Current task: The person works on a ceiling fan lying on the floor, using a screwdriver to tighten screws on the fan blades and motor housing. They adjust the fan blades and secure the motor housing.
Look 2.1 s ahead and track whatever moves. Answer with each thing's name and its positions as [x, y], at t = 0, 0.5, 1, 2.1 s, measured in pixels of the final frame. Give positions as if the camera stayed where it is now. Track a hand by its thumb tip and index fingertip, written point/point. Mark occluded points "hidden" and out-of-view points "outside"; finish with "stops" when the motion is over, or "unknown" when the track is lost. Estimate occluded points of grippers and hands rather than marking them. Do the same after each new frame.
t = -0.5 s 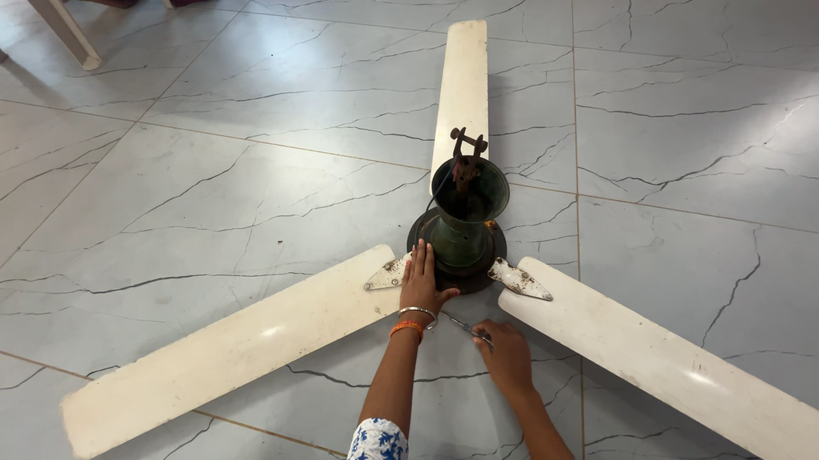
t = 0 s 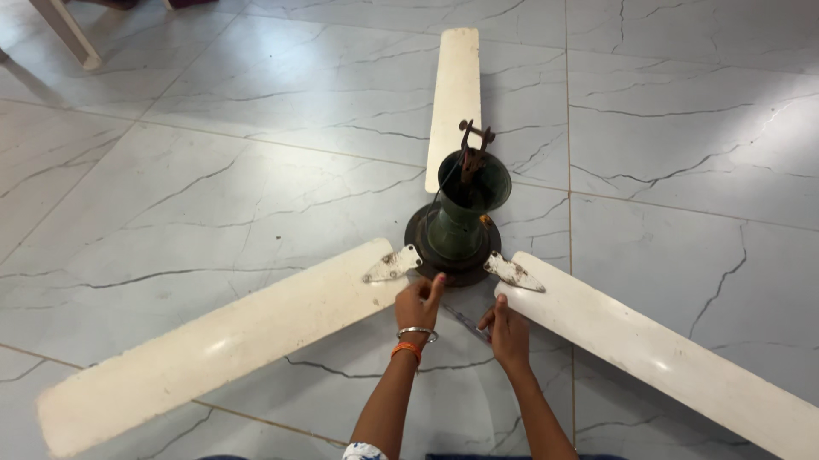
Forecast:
left hand: [444, 276]/[435, 294] [453, 289]/[461, 338] [456, 293]/[462, 336] [450, 283]/[459, 328]

